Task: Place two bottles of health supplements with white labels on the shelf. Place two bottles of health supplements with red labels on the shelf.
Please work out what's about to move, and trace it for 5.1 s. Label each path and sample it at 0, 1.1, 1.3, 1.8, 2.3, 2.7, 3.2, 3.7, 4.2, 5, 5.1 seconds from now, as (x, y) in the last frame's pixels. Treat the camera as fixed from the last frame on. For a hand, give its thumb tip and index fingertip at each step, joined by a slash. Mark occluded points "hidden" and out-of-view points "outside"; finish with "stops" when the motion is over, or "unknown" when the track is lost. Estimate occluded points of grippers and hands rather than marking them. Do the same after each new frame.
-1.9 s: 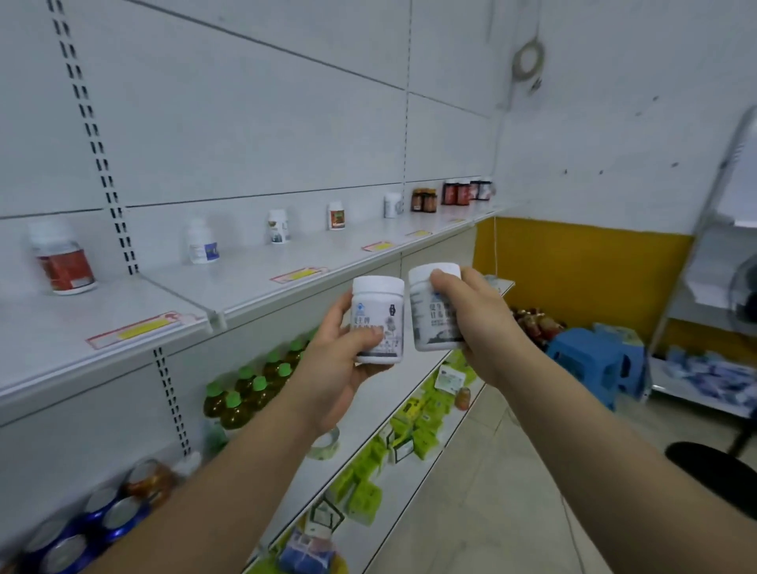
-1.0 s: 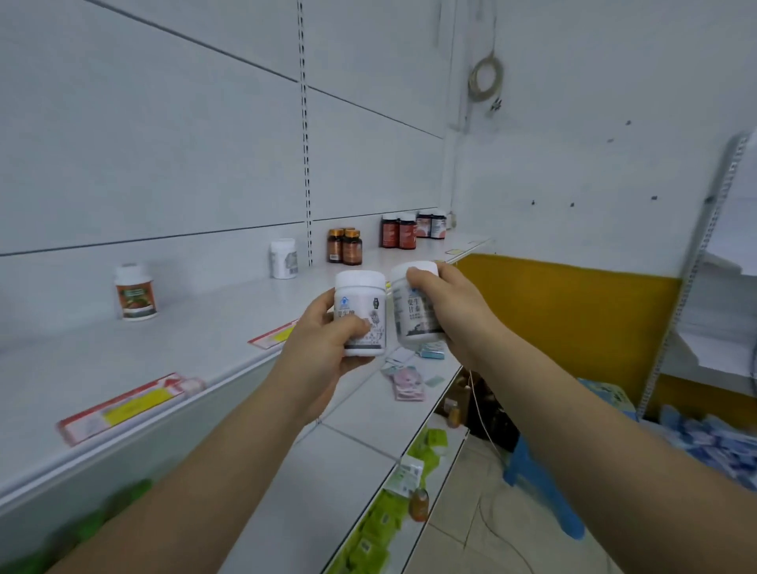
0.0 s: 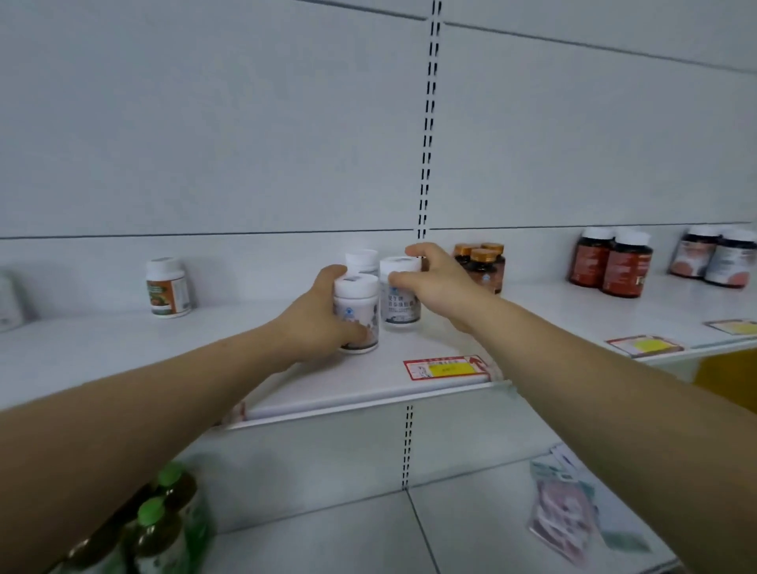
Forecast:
white-label supplement bottle: (356, 314) (371, 287) stops
white-label supplement bottle: (401, 291) (403, 272) (404, 277) hidden hidden hidden hidden hidden hidden hidden hidden
left hand: (369, 329)/(348, 265) (397, 299)/(370, 270) (374, 294)/(331, 264) outside unknown
right hand: (394, 272)/(406, 246) (393, 272)/(394, 244) (385, 243)/(382, 216) outside unknown

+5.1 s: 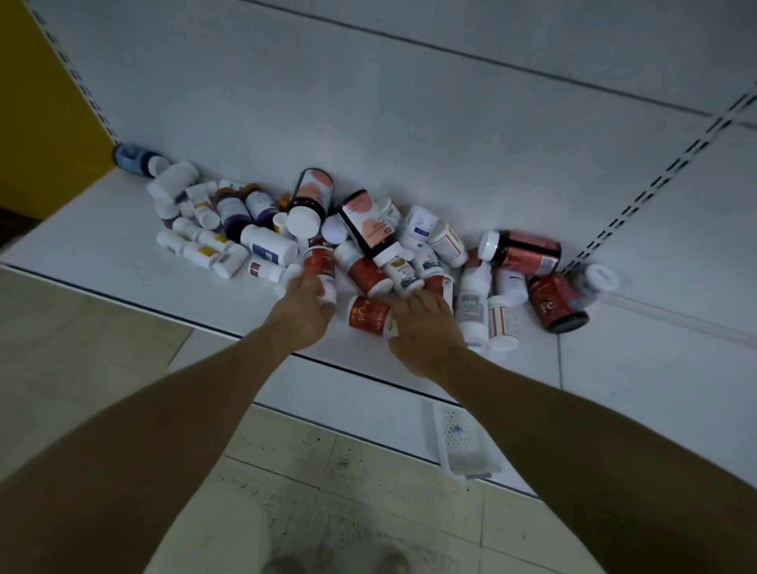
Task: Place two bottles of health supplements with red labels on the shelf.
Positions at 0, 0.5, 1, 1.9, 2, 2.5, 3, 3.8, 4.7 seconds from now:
white bottle with shiny red label: (319, 270) (323, 273) (332, 306) hidden hidden hidden hidden hidden outside
white bottle with shiny red label: (373, 316) (411, 312) (444, 307) hidden hidden hidden hidden hidden hidden
left hand: (330, 304)/(317, 282) (351, 306)/(335, 275) (303, 312)/(296, 287) unknown
right hand: (390, 330)/(389, 287) (405, 322)/(420, 285) (449, 299)/(468, 246) unknown

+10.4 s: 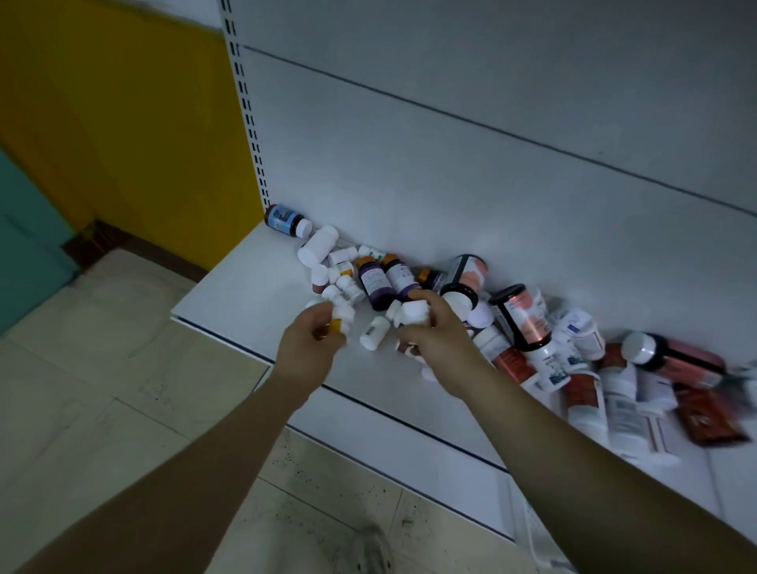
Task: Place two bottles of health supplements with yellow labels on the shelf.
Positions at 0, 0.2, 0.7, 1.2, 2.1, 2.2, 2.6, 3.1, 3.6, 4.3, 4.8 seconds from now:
small white bottle with yellow label: (339, 320) (332, 304) hidden hidden outside outside outside outside stops
small white bottle with yellow label: (413, 315) (402, 315) hidden hidden outside outside outside outside stops
left hand: (343, 329)/(337, 303) (332, 315)/(310, 267) unknown
right hand: (397, 329)/(401, 293) (403, 298)/(388, 276) unknown

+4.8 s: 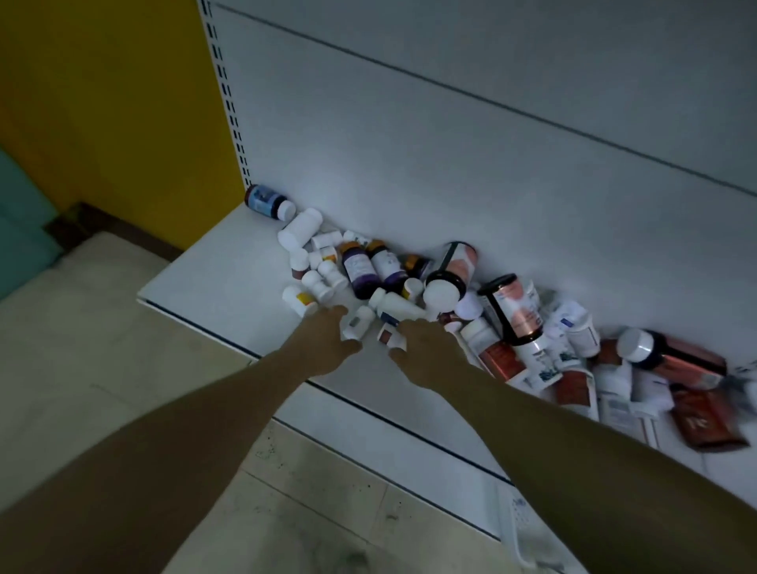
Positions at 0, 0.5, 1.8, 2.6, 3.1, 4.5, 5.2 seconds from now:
small white bottle with yellow label: (357, 323) (342, 310) hidden outside outside outside outside
small white bottle with dark red label: (392, 338) (399, 323) hidden outside outside stops
left hand: (362, 339)/(343, 303) (331, 317)/(340, 303) unknown
right hand: (390, 343)/(401, 322) (398, 325)/(403, 306) unknown

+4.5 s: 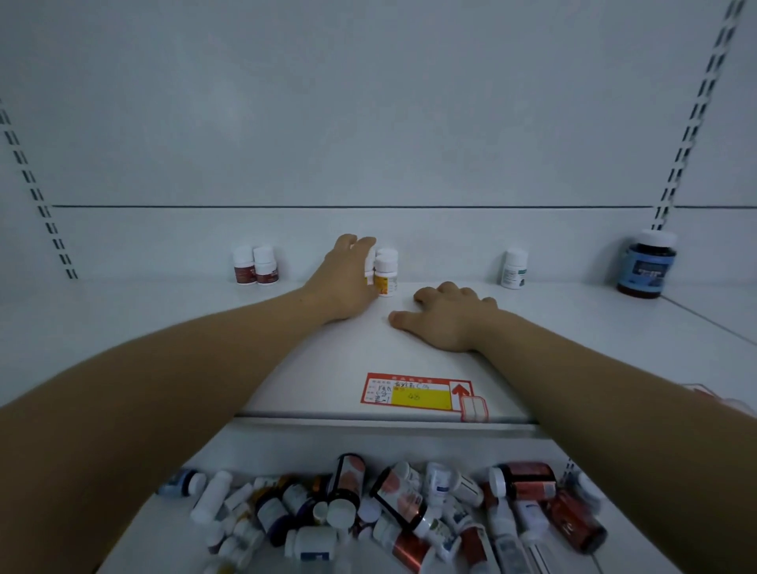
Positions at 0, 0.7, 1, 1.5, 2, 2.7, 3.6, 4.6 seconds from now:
small white bottle with yellow label: outside outside outside outside (215, 573) outside (307, 409) (376, 299)
small white bottle with yellow label: (229, 559) (229, 559) (229, 559) (229, 559) (231, 551) outside (416, 367) (413, 269)
left hand: (379, 285)/(372, 238) (239, 489)/(239, 388) outside outside (223, 569)/(191, 564) outside (324, 440)/(324, 365) (380, 305)/(382, 275)
right hand: (389, 312)/(418, 295) (261, 357)/(300, 303) (43, 573)/(112, 451) outside/(235, 565) (227, 567)/(216, 527) outside/(171, 563) (403, 364)/(393, 316) (415, 271)/(422, 251)

